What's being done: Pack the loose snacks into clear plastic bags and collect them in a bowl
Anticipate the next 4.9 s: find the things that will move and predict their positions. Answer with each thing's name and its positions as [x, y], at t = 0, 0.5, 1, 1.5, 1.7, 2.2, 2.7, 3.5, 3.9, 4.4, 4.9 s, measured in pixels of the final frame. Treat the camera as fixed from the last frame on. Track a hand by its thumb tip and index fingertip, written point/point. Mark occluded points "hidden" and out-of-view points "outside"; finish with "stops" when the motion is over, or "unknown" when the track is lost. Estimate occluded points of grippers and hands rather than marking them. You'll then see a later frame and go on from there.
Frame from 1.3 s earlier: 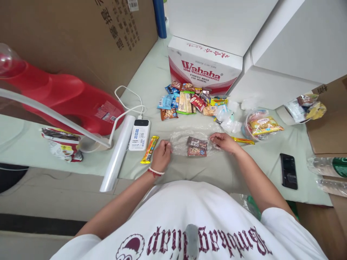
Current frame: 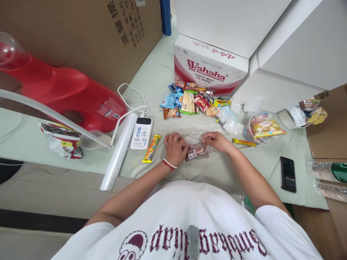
dark brown snack packet: [196, 152] [196, 151] [193, 152] [192, 151] [193, 148] [199, 147] [203, 146] [257, 127] [257, 126] [259, 124] [259, 122]
clear plastic wrap sheet: [196, 145] [197, 145] [196, 149] [196, 149] [196, 147] [201, 146] [201, 146] [256, 127] [256, 125] [258, 123] [258, 121]
left hand: [189, 144]/[186, 147] [189, 141]/[178, 126] [186, 144]/[184, 137] [180, 154]/[175, 151] [185, 152]/[185, 153] [194, 144]/[191, 135] [203, 158]/[205, 152] [191, 157]/[195, 157] [192, 157]/[196, 158] stops
right hand: [202, 142]/[202, 143] [195, 129]/[194, 119] [197, 159]/[187, 158] [197, 158]/[188, 158] [196, 160]/[187, 159] [211, 149]/[218, 141] [205, 154]/[201, 145] [263, 125]/[260, 122] [263, 122]/[259, 120] [267, 124]/[263, 120] [264, 124]/[264, 115]

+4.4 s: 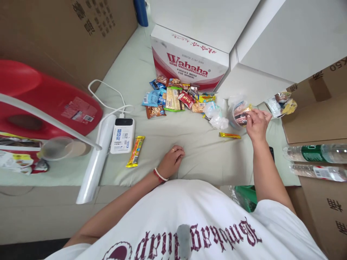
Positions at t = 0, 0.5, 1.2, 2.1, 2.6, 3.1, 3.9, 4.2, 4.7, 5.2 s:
clear plastic wrap sheet: [219, 121] [219, 121] [193, 141] [185, 144] [179, 142] [184, 142] [190, 140] [187, 144] stops
left hand: [181, 156]/[186, 157] [181, 156]/[185, 158] [189, 152]/[186, 146] [179, 138]/[178, 144] [175, 136]/[173, 139] [188, 150]/[189, 152] [188, 149]/[188, 151] [183, 145]/[181, 149] [182, 143]/[180, 148] [184, 151]/[185, 153]
right hand: [250, 116]/[246, 113] [247, 116]/[247, 108] [195, 132]/[199, 136] [191, 145]/[193, 148] [188, 159]/[186, 156] [190, 145]/[191, 148] [189, 148]/[190, 149] [193, 148]/[194, 150] [191, 147]/[192, 149] [186, 145]/[188, 147]

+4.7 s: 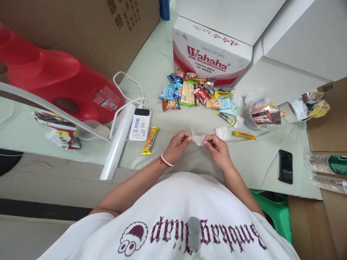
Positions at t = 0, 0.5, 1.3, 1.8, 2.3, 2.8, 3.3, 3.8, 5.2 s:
clear plastic wrap sheet: [198, 139] [199, 138] [199, 140] [205, 142] [206, 139] [206, 138] [194, 145] [193, 143] [207, 138]
left hand: [194, 137]/[191, 141] [196, 144]/[196, 147] [193, 137]/[190, 142] [199, 136]/[196, 138] [202, 136]/[196, 139] [180, 135]/[175, 136] [185, 139]/[183, 140] [178, 139]/[172, 129] [194, 140]/[190, 141]
right hand: [203, 141]/[203, 144] [199, 139]/[199, 142] [207, 140]/[209, 142] [213, 146]/[214, 149] [213, 143]/[213, 143] [240, 135]/[239, 135] [199, 135]/[199, 136] [201, 139]/[203, 143] [210, 142]/[210, 143]

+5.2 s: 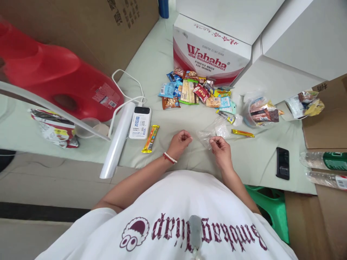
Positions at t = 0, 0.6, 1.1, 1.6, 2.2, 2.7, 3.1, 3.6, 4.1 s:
clear plastic wrap sheet: [207, 136] [203, 136] [197, 139] [201, 136] [191, 138] [189, 138] [191, 138] [194, 140] [199, 136]
left hand: [194, 138]/[190, 139] [193, 137]/[190, 139] [190, 140]/[184, 133] [186, 128]/[182, 135] [175, 137]/[169, 148] [178, 146]/[173, 133] [178, 130]/[174, 140] [177, 133]/[184, 130] [186, 119]/[177, 106]
right hand: [210, 140]/[210, 141] [207, 143]/[208, 141] [200, 134]/[199, 134] [212, 148]/[211, 146] [204, 130]/[203, 133] [190, 138]/[189, 140] [206, 137]/[205, 140] [202, 126]/[201, 130] [206, 127]/[207, 131]

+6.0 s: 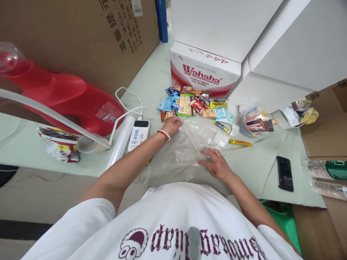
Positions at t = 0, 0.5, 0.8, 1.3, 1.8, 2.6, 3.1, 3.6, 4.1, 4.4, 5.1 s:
clear plastic wrap sheet: [194, 142] [202, 150] [205, 148] [195, 149] [194, 151] [192, 153] [192, 153] [192, 153] [192, 153] [192, 151] [190, 142]
green and beige snack packet: [186, 105] [186, 105] [186, 105] [186, 105] [186, 105] [185, 103] [192, 118] [201, 143] [195, 149] stops
left hand: [183, 121]/[182, 124] [190, 148]/[190, 150] [200, 139]/[196, 138] [179, 145]/[181, 138] [175, 165]/[187, 145] [188, 164]/[190, 145] [187, 166]/[188, 139] [181, 165]/[180, 139] [165, 180]/[179, 170] [170, 162]/[173, 163] [176, 140]/[165, 125]
right hand: [206, 163]/[197, 164] [206, 171]/[197, 169] [199, 169]/[198, 173] [202, 177]/[196, 170] [215, 175]/[209, 171] [181, 104]/[193, 105] [193, 130]/[193, 117] [207, 151]/[205, 140] [209, 178]/[203, 170] [213, 167]/[209, 169] [193, 129]/[192, 123]

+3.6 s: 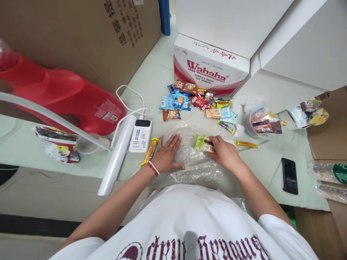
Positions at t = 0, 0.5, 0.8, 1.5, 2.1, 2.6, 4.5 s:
clear plastic wrap sheet: [196, 156] [196, 156] [196, 152] [193, 142] [195, 149] [199, 146] [286, 135]
green and beige snack packet: [205, 144] [199, 150] [199, 150] [199, 150] [192, 149] [199, 147] [285, 136]
left hand: [184, 166]/[183, 139] [168, 182]/[182, 172] [173, 163]/[176, 164] [179, 140]/[168, 124] [178, 144]/[178, 144] [193, 145]/[189, 133] [198, 151]/[196, 152]
right hand: [211, 152]/[209, 141] [213, 181]/[207, 172] [218, 169]/[213, 171] [197, 129]/[195, 122] [202, 157]/[191, 153] [215, 145]/[214, 142] [289, 134]/[291, 133]

